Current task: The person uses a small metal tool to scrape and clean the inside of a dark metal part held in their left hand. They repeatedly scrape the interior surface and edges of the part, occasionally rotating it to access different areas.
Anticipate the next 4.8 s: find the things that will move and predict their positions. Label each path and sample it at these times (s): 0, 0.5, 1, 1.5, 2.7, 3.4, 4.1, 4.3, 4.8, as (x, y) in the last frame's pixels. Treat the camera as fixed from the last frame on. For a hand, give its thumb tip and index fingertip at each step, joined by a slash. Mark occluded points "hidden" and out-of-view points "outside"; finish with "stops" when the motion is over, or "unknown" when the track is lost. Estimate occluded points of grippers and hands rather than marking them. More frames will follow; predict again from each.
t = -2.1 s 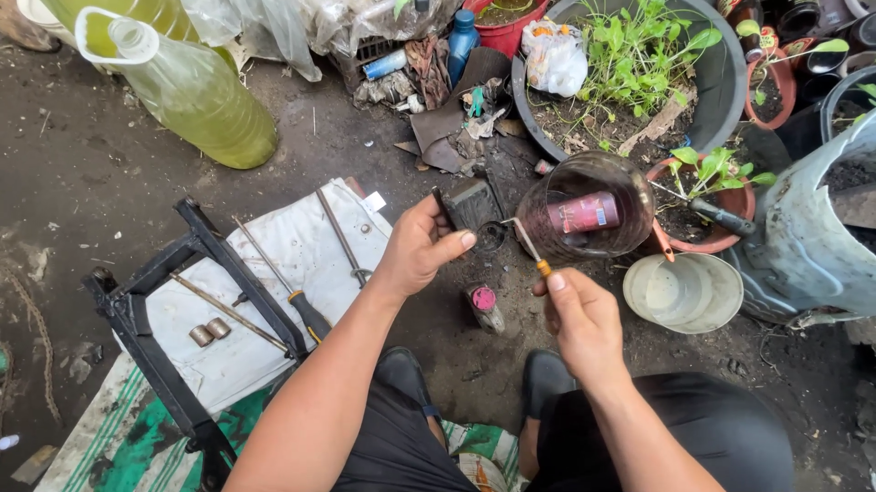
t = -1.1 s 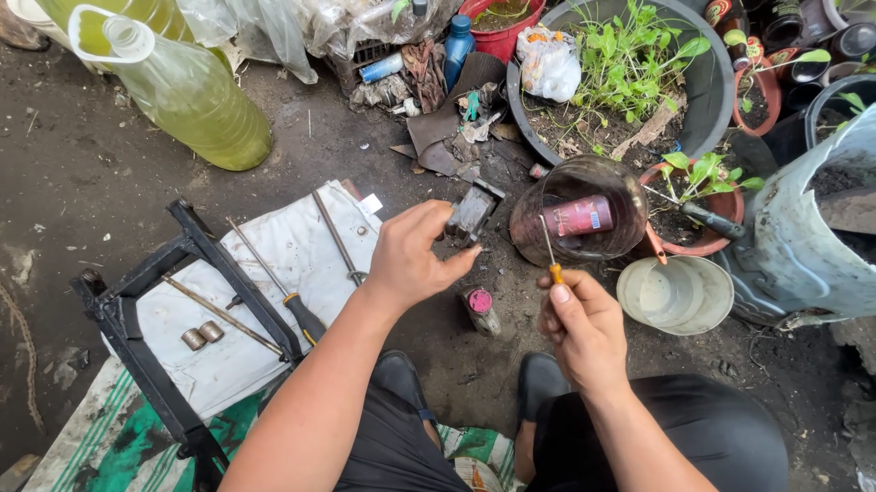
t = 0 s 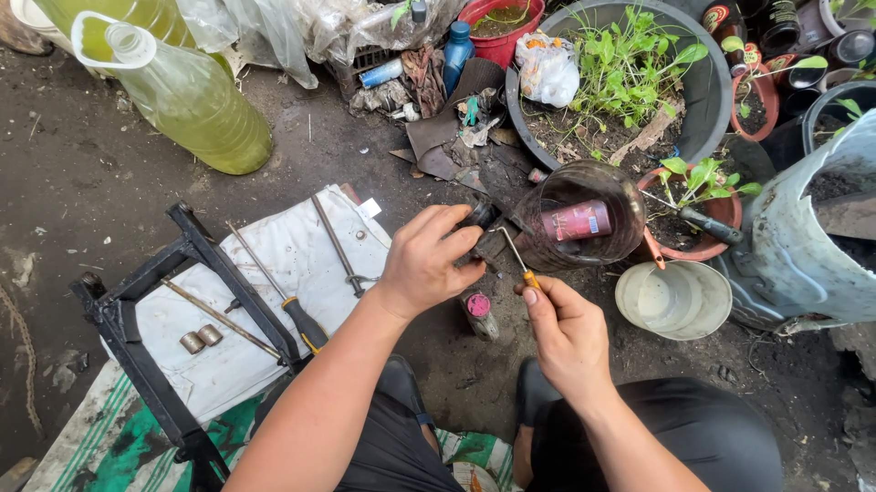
dark metal bracket part: (486, 232) (489, 241) (489, 248) (483, 252) (472, 250) (477, 243) (476, 229) (482, 239) (489, 244)
orange-handled hook pick: (528, 275) (514, 291) (517, 298) (516, 304) (505, 311) (503, 311) (538, 284) (532, 283) (534, 274)
left hand: (479, 261)/(476, 234) (479, 275)/(478, 240) (478, 279)/(481, 246) (474, 280)/(477, 245) (475, 269)/(470, 239) (473, 270)/(471, 247) (463, 261)/(455, 240) (471, 273)/(465, 245) (474, 275)/(477, 249)
right hand: (531, 295)/(517, 291) (517, 309)/(510, 296) (520, 320)/(518, 303) (520, 323)/(519, 308) (510, 328)/(507, 299) (509, 325)/(506, 303) (543, 305)/(542, 282) (533, 297)/(528, 277) (536, 285)/(533, 265)

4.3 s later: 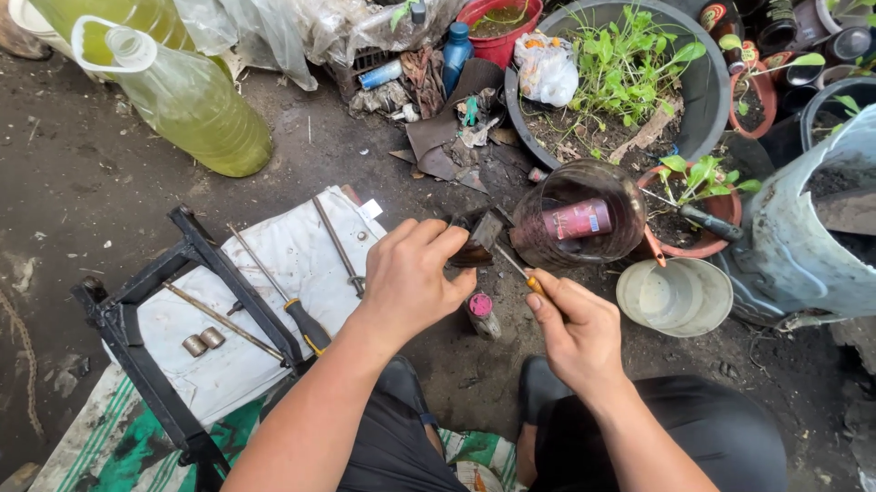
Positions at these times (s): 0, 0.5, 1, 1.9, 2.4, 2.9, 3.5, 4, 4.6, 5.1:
dark metal bracket part: (479, 236) (486, 241) (485, 239) (483, 238) (471, 234) (471, 244) (493, 260) (480, 253) (484, 257) (491, 268)
orange-handled hook pick: (530, 280) (532, 271) (535, 266) (543, 276) (555, 275) (540, 270) (558, 259) (554, 276) (552, 275) (550, 269)
left hand: (468, 271)/(462, 243) (471, 273)/(474, 247) (473, 271)/(470, 243) (474, 268)/(466, 245) (474, 270)/(450, 266) (486, 267)/(450, 272) (487, 295)/(474, 273) (477, 288)/(460, 270) (476, 289)/(469, 262) (484, 295)/(478, 266)
right hand: (531, 294)/(525, 274) (534, 282)/(531, 262) (539, 276)/(535, 256) (547, 282)/(544, 266) (555, 285)/(554, 269) (549, 281)/(525, 282) (561, 273)/(549, 266) (560, 288)/(542, 290) (558, 285)/(543, 289) (555, 280)/(541, 282)

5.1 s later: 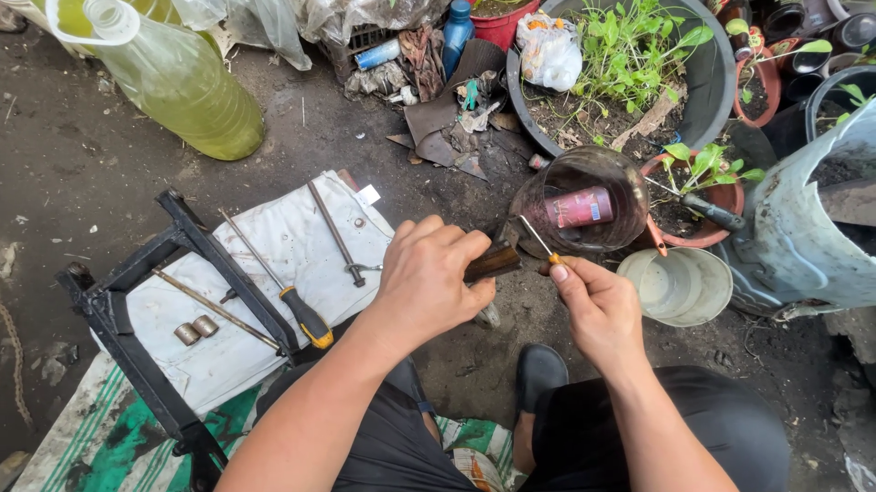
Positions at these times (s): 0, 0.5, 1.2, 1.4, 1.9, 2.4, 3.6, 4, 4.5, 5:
dark metal bracket part: (493, 256) (493, 257) (493, 256) (493, 254) (482, 243) (481, 244) (479, 241) stops
orange-handled hook pick: (553, 257) (571, 264) (552, 259) (558, 268) (567, 264) (560, 260) (555, 267) (568, 251) (642, 242) (566, 227)
left hand: (485, 283)/(480, 254) (485, 284)/(474, 262) (482, 282)/(473, 259) (484, 280)/(472, 258) (476, 272)/(463, 253) (472, 264)/(476, 249) (480, 261)/(472, 258) (479, 263)/(465, 263) (488, 262)/(464, 252) (485, 271)/(468, 248)
right hand: (558, 269)/(544, 271) (576, 277)/(557, 279) (558, 271)/(546, 269) (563, 280)/(555, 277) (575, 278)/(562, 277) (569, 267)/(546, 277) (560, 279)/(541, 282) (571, 261)/(553, 262) (625, 263)/(648, 223) (565, 263)/(568, 226)

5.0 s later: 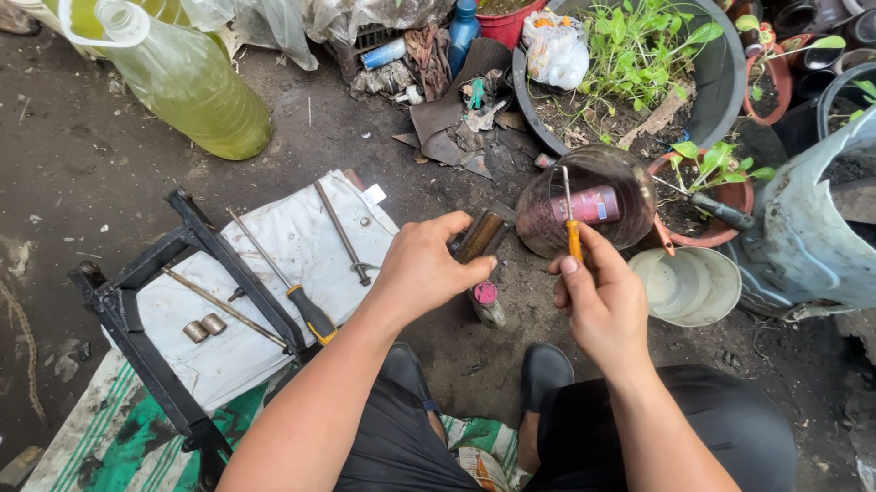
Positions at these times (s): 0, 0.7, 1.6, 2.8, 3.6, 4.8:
dark metal bracket part: (480, 234) (494, 241) (507, 265) (507, 274) stops
orange-handled hook pick: (572, 225) (569, 262) (557, 277) (555, 285) (565, 287) (563, 295)
left hand: (490, 268)/(473, 246) (491, 265)/(486, 225) (494, 290)/(500, 248) (498, 300)/(508, 255) (497, 301)/(509, 262) (496, 302)/(509, 264)
right hand: (570, 262)/(574, 224) (576, 282)/(564, 260) (565, 282)/(552, 277) (564, 292)/(557, 289) (575, 291)/(568, 290) (570, 297)/(571, 289)

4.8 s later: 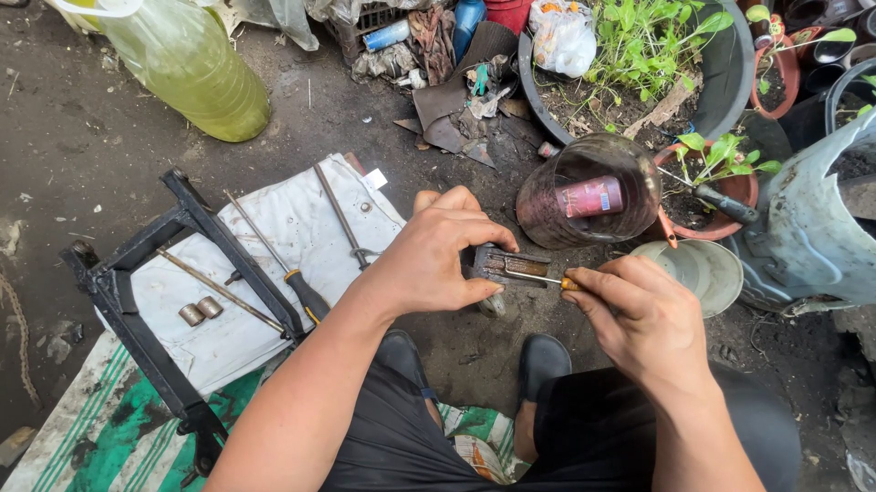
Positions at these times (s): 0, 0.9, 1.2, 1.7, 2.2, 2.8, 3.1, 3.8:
orange-handled hook pick: (564, 283) (587, 281) (566, 281) (572, 284) (590, 284) (574, 287) (563, 289) (559, 287)
right hand: (571, 285)/(572, 277) (597, 296)/(601, 273) (575, 297)/(577, 276) (582, 295)/(575, 283) (600, 296)/(602, 276) (586, 301)/(585, 281) (571, 295)/(573, 291) (574, 301)/(570, 282)

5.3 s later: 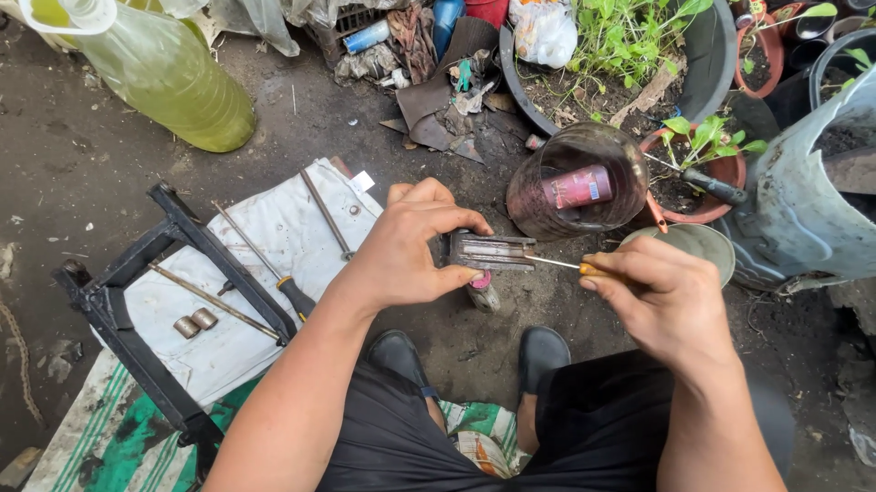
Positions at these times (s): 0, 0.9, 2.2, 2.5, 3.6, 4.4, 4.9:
dark metal bracket part: (491, 251) (489, 249) (445, 191) (447, 196) (469, 207) (470, 220) (477, 232)
orange-handled hook pick: (582, 268) (598, 253) (565, 141) (640, 65) (599, 211) (540, 255) (532, 253)
left hand: (469, 279)/(483, 236) (463, 277)/(480, 232) (448, 215)/(438, 175) (447, 220)/(439, 180) (464, 236)/(458, 195) (468, 233)/(461, 211) (474, 245)/(470, 219)
right hand: (590, 282)/(592, 260) (610, 263)/(611, 253) (572, 164)/(571, 163) (639, 99)/(640, 82) (635, 241)/(590, 236) (550, 274)/(541, 247) (547, 266)/(531, 247)

